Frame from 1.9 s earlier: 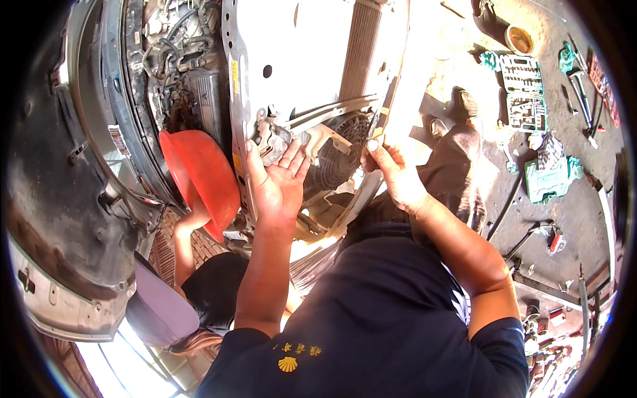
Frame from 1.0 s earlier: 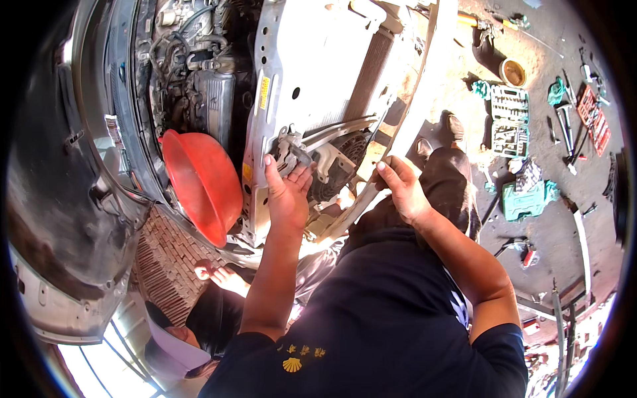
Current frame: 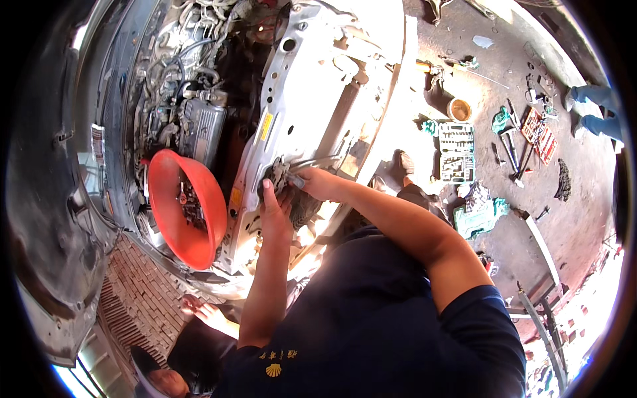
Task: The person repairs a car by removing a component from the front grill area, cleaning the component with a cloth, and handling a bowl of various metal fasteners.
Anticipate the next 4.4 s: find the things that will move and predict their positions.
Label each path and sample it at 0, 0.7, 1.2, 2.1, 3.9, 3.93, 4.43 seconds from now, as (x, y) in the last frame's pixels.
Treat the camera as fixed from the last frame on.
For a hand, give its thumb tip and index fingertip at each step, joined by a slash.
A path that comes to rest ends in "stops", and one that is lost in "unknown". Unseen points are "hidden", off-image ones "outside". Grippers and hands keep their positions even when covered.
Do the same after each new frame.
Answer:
left hand: (262, 182)/(277, 175) (264, 183)/(278, 175) (266, 182)/(281, 176) (269, 183)/(281, 173) (275, 182)/(289, 175) stops
right hand: (296, 183)/(289, 181) (294, 184)/(290, 185) (300, 187)/(289, 188) (296, 188)/(289, 185) (295, 183)/(295, 175) stops

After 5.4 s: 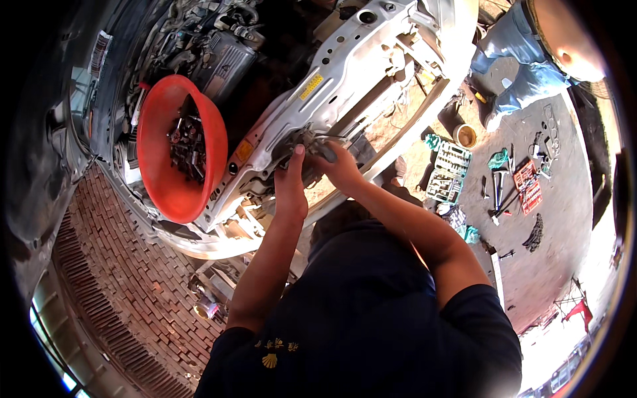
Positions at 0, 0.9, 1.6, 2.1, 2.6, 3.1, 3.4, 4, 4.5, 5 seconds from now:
metal hood latch: (312, 145) (338, 149) (324, 148) (326, 155) (324, 147) (324, 148) (331, 141) (338, 141) (334, 148) (337, 143)
left hand: (295, 148)/(307, 146) (337, 177)/(326, 167) (317, 162)/(307, 140) (337, 174)/(304, 145) (340, 163)/(309, 138) (339, 161)/(313, 144) (342, 161)/(312, 138) (350, 156)/(320, 136) (345, 161)/(316, 138) (348, 157)/(322, 136)
right hand: (314, 157)/(320, 147) (363, 117)/(354, 134) (336, 116)/(330, 121) (322, 125)/(321, 127) (318, 128)/(316, 130) (317, 125)/(322, 127) (327, 121)/(332, 120) (322, 116)/(331, 124) (324, 125)/(329, 125) (330, 122)/(331, 119)

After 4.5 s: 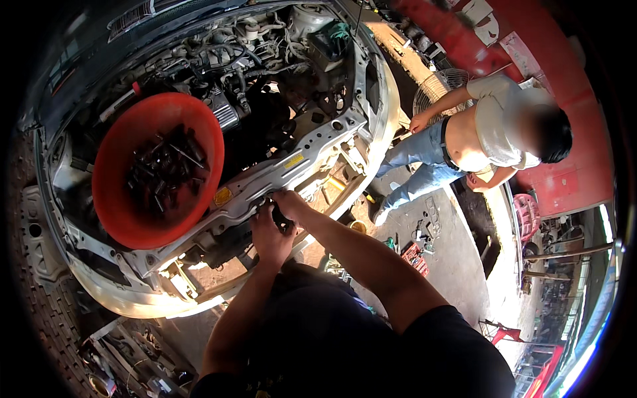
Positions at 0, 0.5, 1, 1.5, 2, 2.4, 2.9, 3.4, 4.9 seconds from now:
left hand: (293, 225)/(274, 203) (295, 222)/(278, 202) (267, 226)/(256, 217) (265, 226)/(264, 221) (269, 220)/(270, 218) (279, 218)/(272, 215) (270, 219)/(268, 215) (267, 221)/(267, 220) (266, 215)/(270, 208)
right hand: (272, 197)/(271, 200) (274, 197)/(272, 196) (275, 191)/(270, 195) (274, 190)/(271, 193) (277, 193)/(276, 192) (284, 194)/(288, 190) (282, 204)/(277, 202) (286, 199)/(284, 194) (274, 218)/(266, 221)

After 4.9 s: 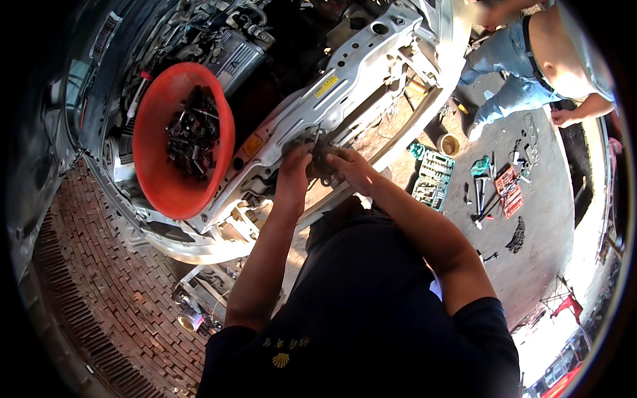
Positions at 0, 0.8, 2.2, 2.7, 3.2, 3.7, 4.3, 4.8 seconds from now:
metal hood latch: (320, 159) (336, 168) (193, 160) stops
thin black latch release cable: (317, 134) (315, 155) hidden (311, 163) hidden hidden hidden hidden
left hand: (309, 157)/(316, 146) (314, 179)/(306, 164) (288, 225)/(290, 217) (307, 176)/(303, 161) (311, 140)/(319, 150) (308, 138)/(315, 153) (304, 146)/(310, 155) (313, 143)/(319, 138)
right hand: (327, 154)/(321, 156) (346, 167)/(347, 178) (189, 138)/(207, 122) (379, 133)/(377, 136) (370, 136)/(367, 133) (391, 107)/(390, 112) (370, 131)/(372, 133) (363, 140)/(364, 143)

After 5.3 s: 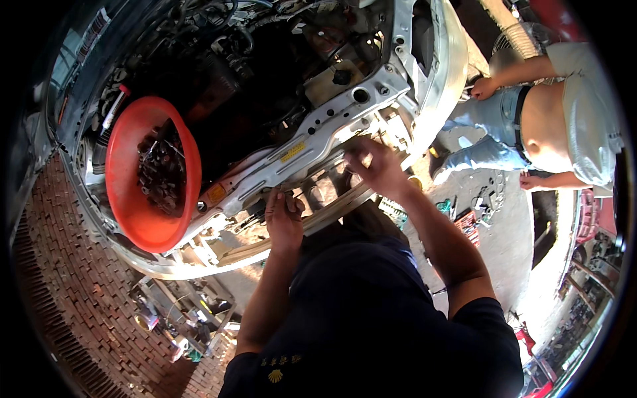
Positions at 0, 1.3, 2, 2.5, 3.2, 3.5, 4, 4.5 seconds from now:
thin black latch release cable: hidden (323, 33) (342, 40) (353, 45) hidden hidden hidden hidden
left hand: (280, 193)/(282, 190) (283, 229)/(284, 225) (378, 64)/(371, 88) (355, 50)/(346, 59) (355, 19)/(371, 22) (361, 19)/(376, 23) (363, 27)/(373, 37) (366, 38)/(372, 36)
right hand: (348, 157)/(348, 148) (352, 14)/(346, 10) (435, 71)/(431, 57) (434, 72)/(439, 53) (434, 74)/(439, 57) (434, 74)/(436, 57) (433, 68)/(436, 56) (440, 81)/(449, 67)

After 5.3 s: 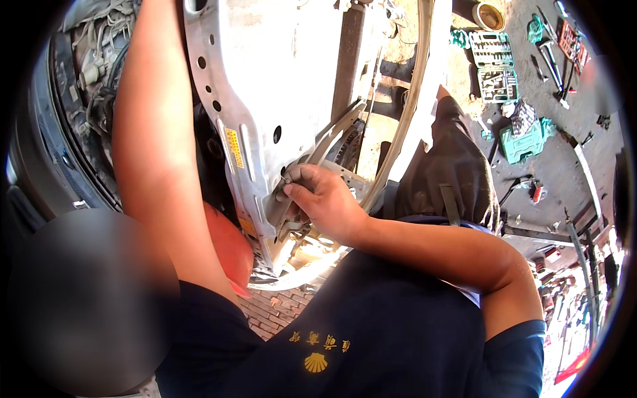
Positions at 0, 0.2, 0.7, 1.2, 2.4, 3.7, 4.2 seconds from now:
right hand: (287, 187)/(284, 192) (286, 183)/(282, 189) (282, 173)/(278, 187) (290, 187)/(282, 178) (285, 178)/(285, 189) (296, 172)/(294, 181) (300, 173)/(298, 181)

